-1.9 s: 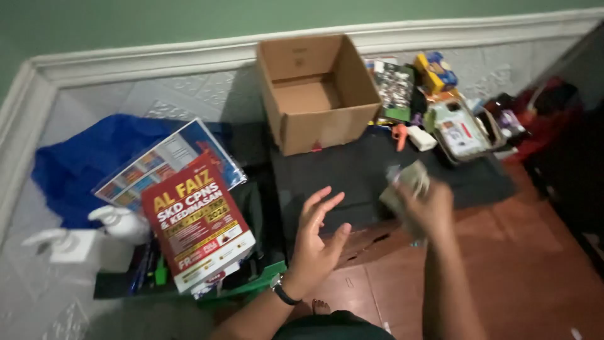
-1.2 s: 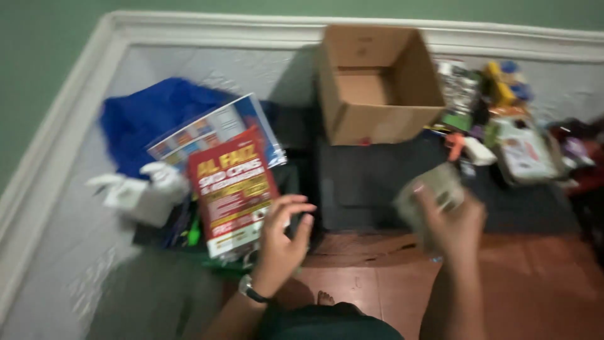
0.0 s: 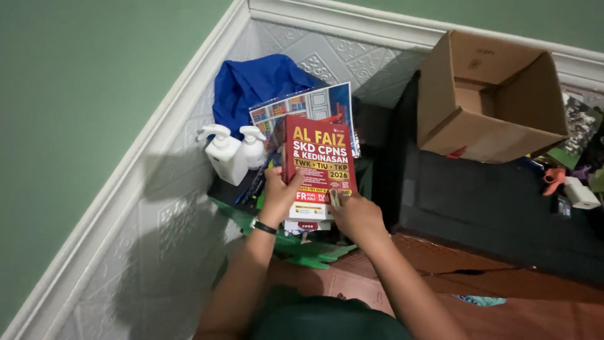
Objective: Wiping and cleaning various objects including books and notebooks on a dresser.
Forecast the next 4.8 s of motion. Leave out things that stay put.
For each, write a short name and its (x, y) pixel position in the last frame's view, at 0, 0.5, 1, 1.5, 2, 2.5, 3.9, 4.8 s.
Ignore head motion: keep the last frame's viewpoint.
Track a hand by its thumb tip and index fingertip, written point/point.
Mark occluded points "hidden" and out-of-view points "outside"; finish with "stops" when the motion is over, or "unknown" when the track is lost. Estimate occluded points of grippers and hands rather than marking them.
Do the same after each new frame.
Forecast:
beige cleaning cloth: (336, 199) (376, 200) (289, 189) (308, 217) (370, 296) outside hidden (505, 316)
thick red Al Faiz book: (319, 168) (318, 171) (308, 188) (333, 220) (375, 261) (430, 335) (469, 337) outside
left hand: (300, 171)/(286, 168) (297, 181)/(292, 164) (275, 214)/(271, 181) (291, 243)/(296, 206) (339, 299)/(328, 235) outside/(375, 304) outside/(438, 310) outside
right hand: (329, 206)/(338, 200) (382, 200)/(379, 175) (285, 219)/(279, 181) (291, 247)/(290, 210) (348, 333)/(346, 289) outside outside/(457, 322) outside/(472, 311)

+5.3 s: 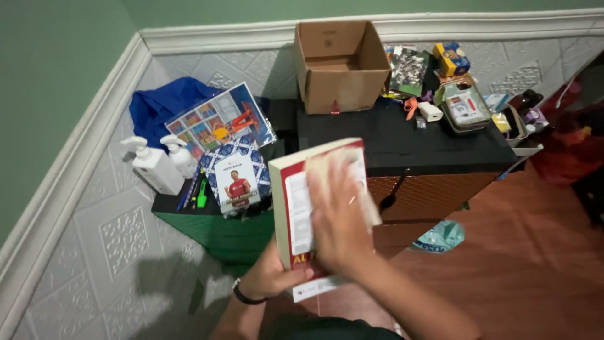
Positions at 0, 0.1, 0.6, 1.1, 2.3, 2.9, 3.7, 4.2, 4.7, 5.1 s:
beige cleaning cloth: (338, 179) (309, 219) (329, 215) (333, 189) (365, 242) (426, 239) (360, 232) (319, 230) (306, 207) (267, 195)
thick red Al Faiz book: (319, 217) (317, 205) (307, 203) (277, 195) (272, 168) (352, 140) (349, 133) stops
small white and maroon notebook: (237, 183) (237, 183) (237, 183) (237, 183) (237, 183) (237, 183) (237, 183) (232, 184) (245, 201) (269, 199)
left hand: (308, 274)/(304, 216) (299, 265)/(300, 214) (297, 258)/(292, 207) (266, 235)/(259, 201) (266, 223)/(247, 187) (343, 152)/(371, 140) (333, 166)/(330, 143) (245, 190)/(214, 188) (238, 206)/(230, 191) (244, 231)/(258, 196)
right hand: (317, 211)/(311, 177) (298, 250)/(286, 221) (317, 242)/(304, 216) (324, 214)/(317, 192) (385, 226)/(366, 212) (454, 224)/(438, 209) (379, 207)/(359, 204) (334, 205)/(317, 208) (316, 193)/(313, 183) (262, 233)/(253, 200)

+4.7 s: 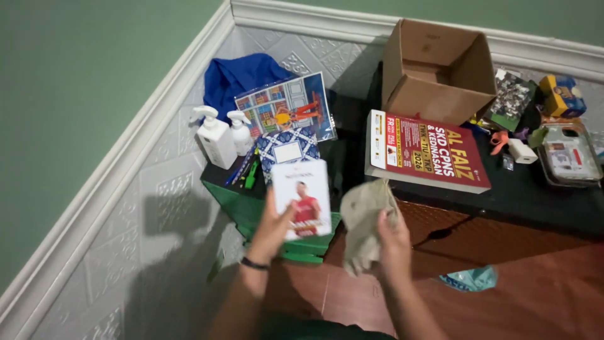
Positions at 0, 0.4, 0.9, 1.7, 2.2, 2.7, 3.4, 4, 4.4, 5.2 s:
beige cleaning cloth: (366, 224) (342, 209) (378, 218) (377, 280) (401, 258) (339, 256) (382, 256) (406, 230) (405, 258) (405, 258)
small white and maroon notebook: (302, 198) (342, 215) (347, 242) (351, 230) (341, 233) (331, 238) (338, 225) (354, 239) (351, 229) (355, 227)
left hand: (294, 202)/(288, 184) (310, 242)/(326, 205) (325, 246)/(338, 227) (339, 235)/(331, 208) (308, 228)/(340, 219) (286, 243)/(340, 225) (336, 254)/(338, 220) (347, 243)/(350, 225) (347, 240)/(347, 226) (345, 228)/(350, 217)
right hand: (382, 213)/(378, 199) (325, 247)/(327, 211) (361, 256)/(361, 217) (386, 250)/(373, 227) (442, 245)/(409, 235) (341, 276)/(331, 252) (396, 234)/(393, 203) (416, 231)/(411, 225) (412, 249)/(399, 242) (388, 263)/(385, 244)

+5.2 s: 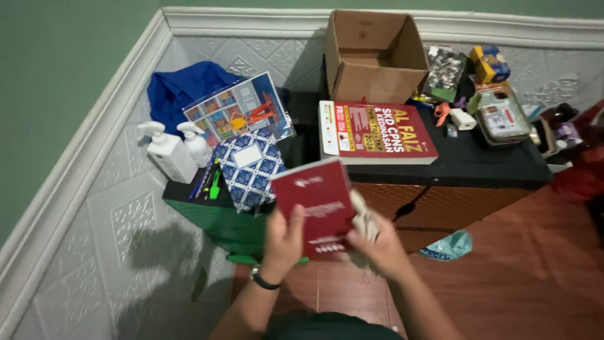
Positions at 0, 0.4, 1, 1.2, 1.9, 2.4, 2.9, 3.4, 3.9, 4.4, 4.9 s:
beige cleaning cloth: (363, 227) (399, 151) (381, 128) (380, 151) (337, 210) (327, 197) (269, 219) (311, 164) (291, 210) (345, 266) (313, 242)
small white and maroon notebook: (316, 208) (368, 138) (369, 118) stops
blue and white patterned notebook: (251, 169) (251, 169) (251, 169) (252, 163) (253, 159) (238, 171) (249, 196) (295, 217) (295, 199) (291, 205) (279, 203)
left hand: (300, 208)/(305, 197) (312, 176)/(305, 153) (262, 188)/(251, 177) (249, 178)/(218, 174) (247, 166)/(239, 161) (226, 188)/(219, 176) (229, 232)/(226, 209) (278, 241)/(273, 210) (259, 230)/(259, 208) (246, 224)/(252, 199) (274, 239)/(292, 226)
right hand: (349, 234)/(345, 217) (409, 167)/(401, 142) (398, 138)/(383, 120) (393, 154)/(388, 136) (344, 203)/(341, 194) (331, 187)/(330, 173) (270, 240)/(247, 216) (307, 185)/(312, 151) (300, 228)/(276, 206) (340, 219)/(331, 195) (300, 281)/(297, 240)

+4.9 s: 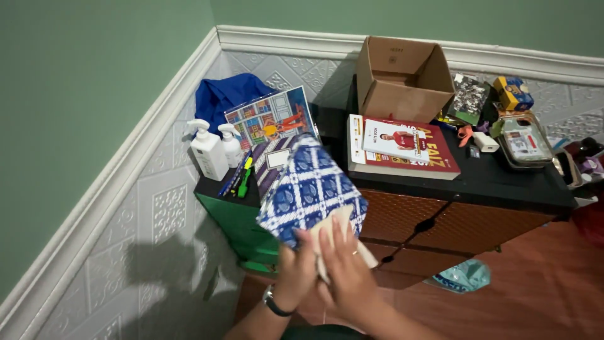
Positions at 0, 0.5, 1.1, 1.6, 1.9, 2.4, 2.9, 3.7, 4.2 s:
beige cleaning cloth: (340, 236) (323, 213) (343, 220) (367, 202) (389, 226) (356, 217) (385, 185) (480, 164) (439, 155)
blue and white patterned notebook: (311, 196) (329, 198) (311, 199) (303, 205) (302, 202) (341, 194) (334, 223) (411, 136) (399, 131)
left hand: (302, 230)/(319, 223) (288, 228)/(313, 226) (267, 212)/(284, 205) (266, 203)/(280, 194) (255, 203)/(264, 191) (306, 207)/(316, 202) (329, 232)/(326, 236) (343, 192)/(344, 176) (310, 197)/(308, 190)
right hand: (323, 273)/(326, 230) (314, 241)/(308, 211) (334, 242)/(327, 218) (364, 215)/(366, 188) (398, 233)/(396, 221) (323, 246)/(323, 216) (363, 206)/(382, 177) (442, 162)/(435, 142) (413, 153)/(406, 136)

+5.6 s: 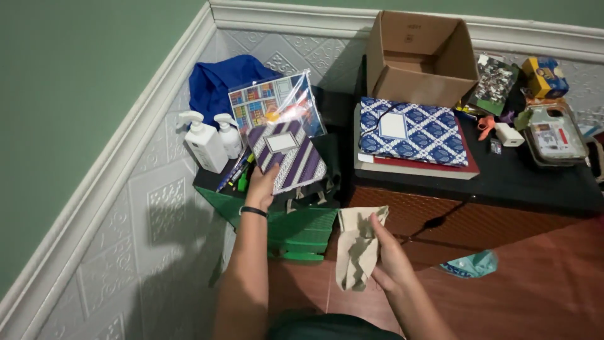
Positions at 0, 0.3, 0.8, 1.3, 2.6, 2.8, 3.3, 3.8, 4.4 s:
beige cleaning cloth: (358, 246) (358, 233) (293, 200) (344, 201) (372, 210) (344, 254) (338, 236) (337, 255) (386, 209)
purple striped notebook: (286, 155) (279, 163) (257, 301) hidden hidden hidden hidden hidden hidden
left hand: (278, 164)/(275, 155) (260, 172)/(256, 161) (264, 231)/(259, 205) (324, 269)/(309, 230) (305, 239)/(309, 212) (298, 236)/(303, 211) (309, 248)/(310, 221) (285, 243)/(294, 218) (306, 259)/(316, 229)
right hand: (376, 218)/(357, 222) (371, 222)/(358, 220) (283, 237)/(265, 197) (325, 228)/(312, 197) (356, 239)/(356, 201) (332, 289)/(317, 248) (318, 266)/(314, 226) (325, 276)/(312, 241) (371, 223)/(389, 188)

